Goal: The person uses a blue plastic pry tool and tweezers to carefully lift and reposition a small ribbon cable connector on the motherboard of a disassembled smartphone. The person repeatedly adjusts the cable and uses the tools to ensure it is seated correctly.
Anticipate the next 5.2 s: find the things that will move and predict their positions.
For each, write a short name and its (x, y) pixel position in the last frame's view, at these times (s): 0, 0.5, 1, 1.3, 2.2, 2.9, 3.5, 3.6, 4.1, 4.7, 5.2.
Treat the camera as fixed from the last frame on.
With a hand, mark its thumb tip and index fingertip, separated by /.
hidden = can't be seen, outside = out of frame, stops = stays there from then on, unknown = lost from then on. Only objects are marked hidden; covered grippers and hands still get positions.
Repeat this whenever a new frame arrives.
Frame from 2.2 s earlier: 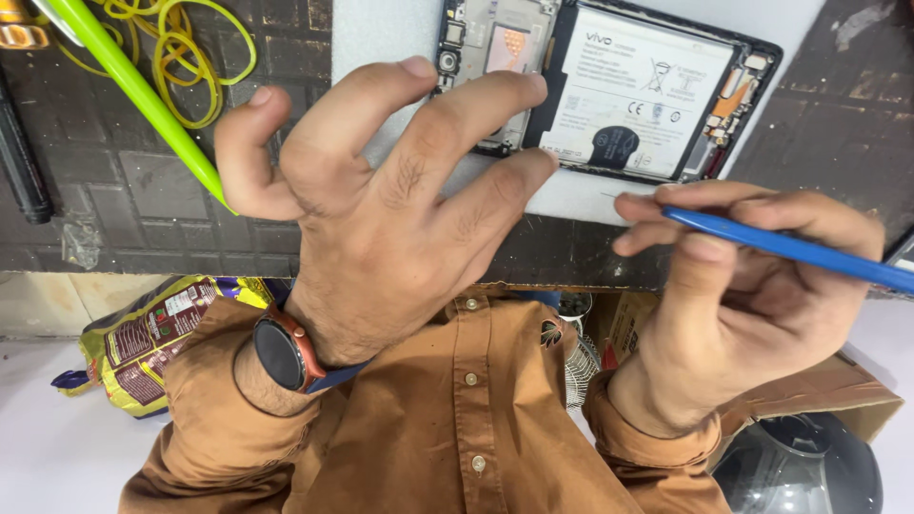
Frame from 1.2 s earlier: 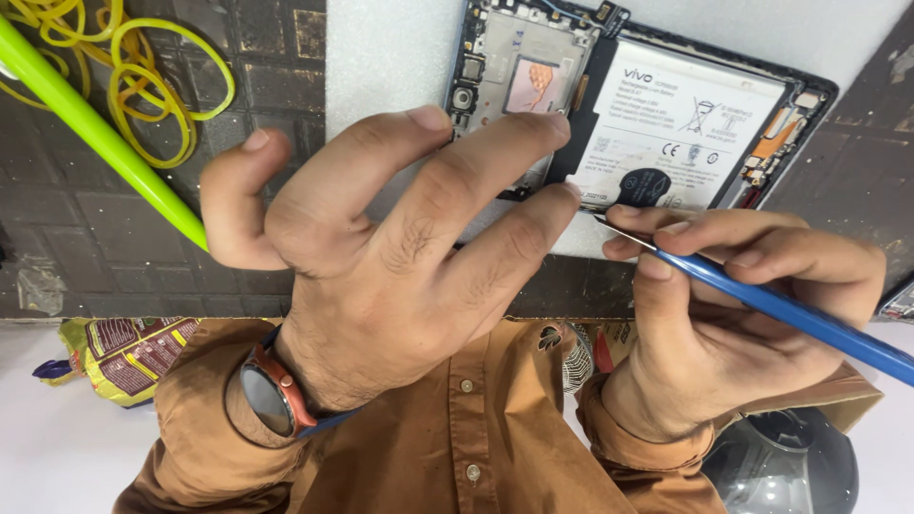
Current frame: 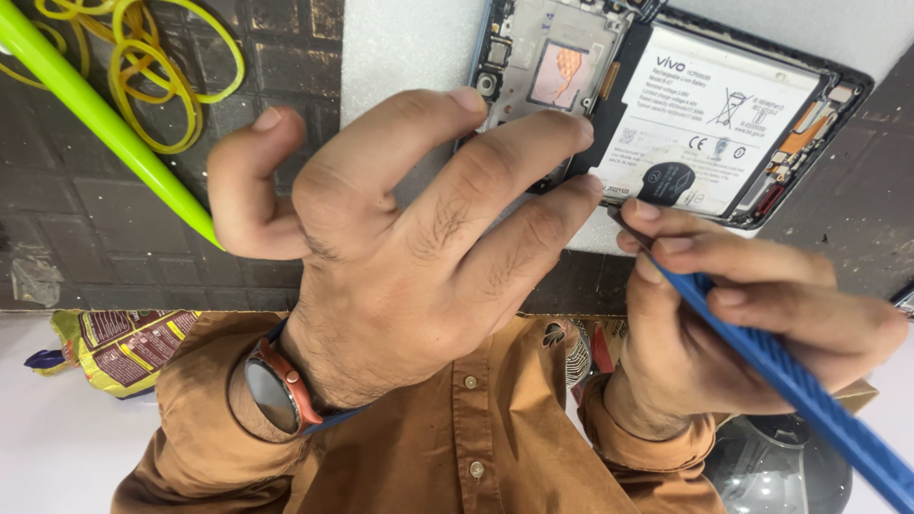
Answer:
blue plastic cutter (pry tool): (783, 371) (788, 313) (785, 320) (784, 367) (781, 275) (796, 241) (803, 320) (802, 317) (790, 306) (793, 294) (787, 315)
right hand: (652, 251)/(759, 285) (654, 234)/(768, 249) (657, 255)/(731, 251) (650, 282)/(729, 267) (700, 249)/(738, 197) (834, 285)/(764, 230) (818, 368)/(773, 267) (813, 370)/(781, 273) (748, 315)/(751, 256) (765, 311)/(748, 245) (742, 314)/(745, 242)

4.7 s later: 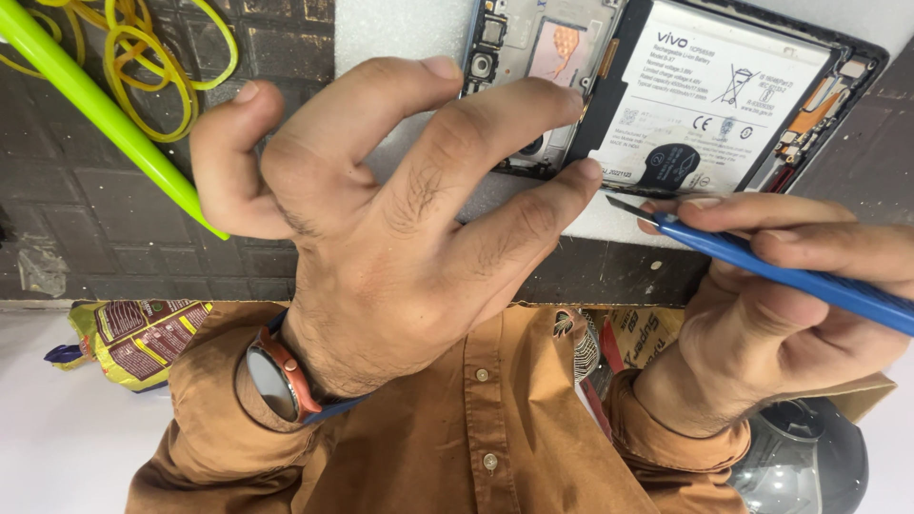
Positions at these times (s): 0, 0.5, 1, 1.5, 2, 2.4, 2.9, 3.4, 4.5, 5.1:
opened Vivo smartphone: (663, 83) (664, 85) (660, 90) (661, 94) stops
blue plastic cutter (pry tool): (807, 280) (800, 301) (785, 240) (819, 364) (842, 300) (655, 261) (603, 271) (581, 264) (574, 272) (586, 281)
left hand: (509, 216)/(551, 197) (509, 213)/(553, 196) (515, 196)/(551, 191) (519, 210)/(560, 201) (487, 232)/(527, 204) (483, 236)/(538, 205) (497, 218)/(537, 192) (502, 224)/(556, 191) (491, 205)/(502, 178) (484, 209)/(499, 188)
right hand: (777, 297)/(759, 231) (753, 300)/(757, 227) (806, 297)/(754, 232) outside/(837, 321) (801, 331)/(773, 241) (618, 229)/(667, 179) (642, 187)/(589, 191) (608, 196)/(599, 168) (610, 195)/(554, 170) (597, 188)/(562, 163)

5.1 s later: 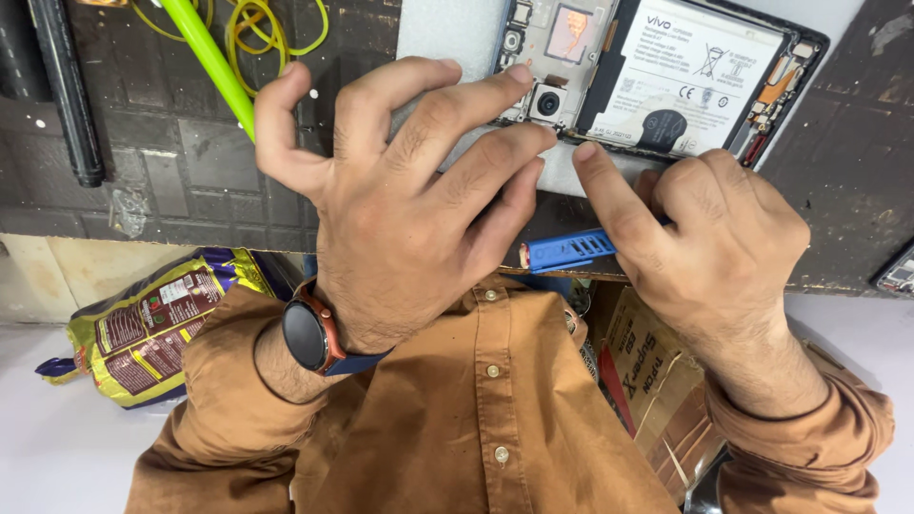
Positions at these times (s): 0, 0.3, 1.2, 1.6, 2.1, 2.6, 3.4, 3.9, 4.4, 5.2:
opened Vivo smartphone: (654, 71) (654, 70) (646, 75) (630, 81) (637, 86) (601, 175) (601, 119) (592, 122) (599, 127) (575, 131)
blue plastic cutter (pry tool): (597, 246) (584, 236) (586, 236) (688, 58) (727, 63) (702, 187) (681, 260) (653, 313) (633, 306) (597, 294)
left hand: (509, 173)/(524, 151) (500, 181)/(524, 149) (497, 174)/(525, 142) (512, 162)/(499, 96) (519, 174)/(446, 48) (636, 270)/(605, 114) (574, 127)/(506, 10) (572, 135)/(491, 2) (573, 139)/(490, 3) (565, 164)/(461, 12)
right hand: (603, 167)/(575, 137) (612, 171)/(578, 146) (619, 177)/(605, 133) (645, 172)/(740, 50) (629, 186)/(775, 41) (718, 328)/(646, 185) (639, 188)/(716, 158) (633, 173)/(708, 155) (631, 166)/(691, 139) (618, 185)/(657, 144)

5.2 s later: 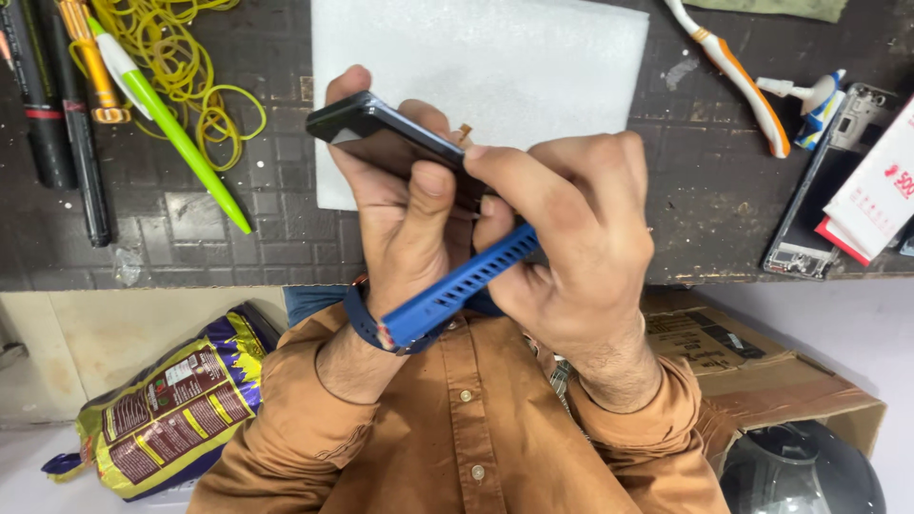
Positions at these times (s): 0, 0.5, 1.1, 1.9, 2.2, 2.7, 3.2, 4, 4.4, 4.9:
opened Vivo smartphone: (443, 157) (444, 160) (470, 184) (470, 257) (477, 272) (479, 269) (451, 278) (480, 222) (387, 203) (391, 230)
blue plastic cutter (pry tool): (478, 274) (483, 285) (484, 356) (471, 437) (480, 455) (479, 453) (473, 457) (503, 423) (472, 473) (576, 42)
left hand: (437, 180)/(360, 91) (435, 178)/(351, 79) (459, 297)/(413, 78) (423, 386)/(430, 149) (428, 403)/(429, 161) (422, 393)/(427, 168) (315, 449)/(424, 64) (431, 338)/(418, 131) (279, 276)/(396, 98) (249, 201)/(432, 111)
right hand: (481, 191)/(488, 154) (481, 192)/(485, 150) (491, 237)/(521, 252) (470, 353)/(483, 345) (497, 367)/(513, 365) (488, 379)/(514, 361) (495, 372)/(497, 368) (480, 302)/(520, 290) (421, 407)/(461, 353) (588, 103)/(629, 51)

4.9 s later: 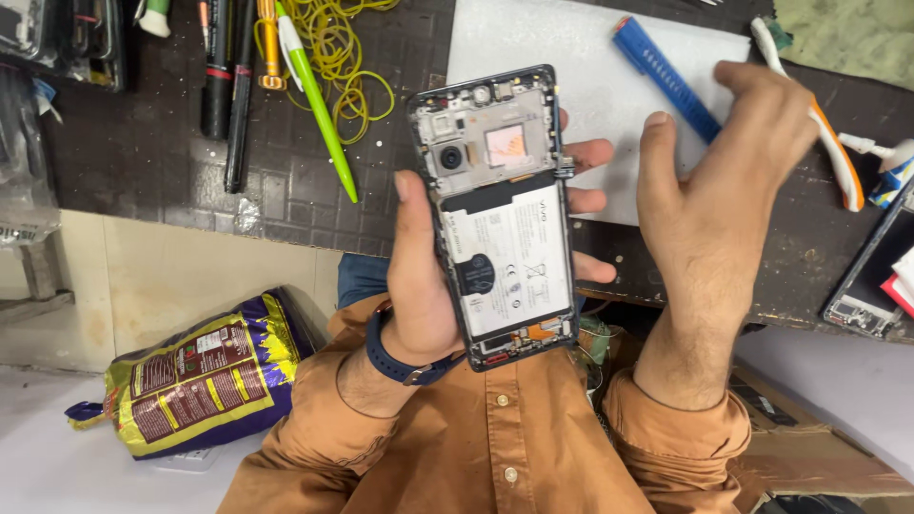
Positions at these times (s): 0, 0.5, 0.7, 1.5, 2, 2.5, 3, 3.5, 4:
opened Vivo smartphone: (494, 217) (508, 223) (568, 224) (627, 156) (604, 158) (590, 155) (583, 155) (592, 174) (613, 135)
left hand: (390, 170)/(545, 121) (439, 230)/(511, 141) (510, 243)/(497, 140) (574, 151)/(557, 120) (565, 176)/(586, 146) (547, 163)/(586, 150) (556, 175)/(544, 119) (574, 183)/(551, 122) (503, 101)/(475, 14)
right hand: (673, 138)/(722, 96) (530, 333)/(584, 285) (613, 280)/(636, 261) (663, 180)/(693, 154) (625, 170)/(622, 158) (629, 170)/(622, 158) (635, 177)/(603, 150) (620, 196)/(642, 179) (595, 166)/(611, 200)

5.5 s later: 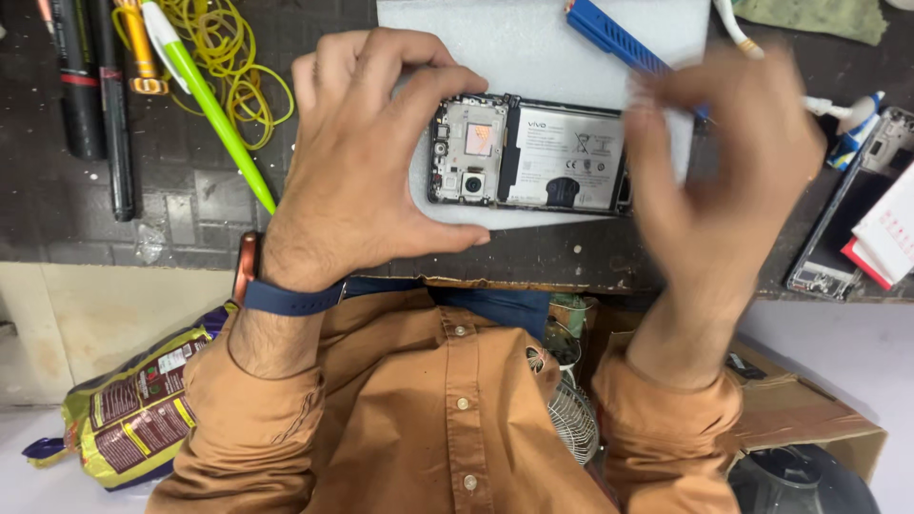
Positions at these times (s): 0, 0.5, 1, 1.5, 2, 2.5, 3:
metal tweezers: hidden hidden hidden (636, 257) (619, 259) stops
left hand: (470, 234)/(471, 90) (472, 230)/(458, 107) (475, 224)/(463, 104) (492, 220)/(457, 109) (467, 203)/(452, 114) (464, 205)/(449, 118) (463, 203)/(448, 108)

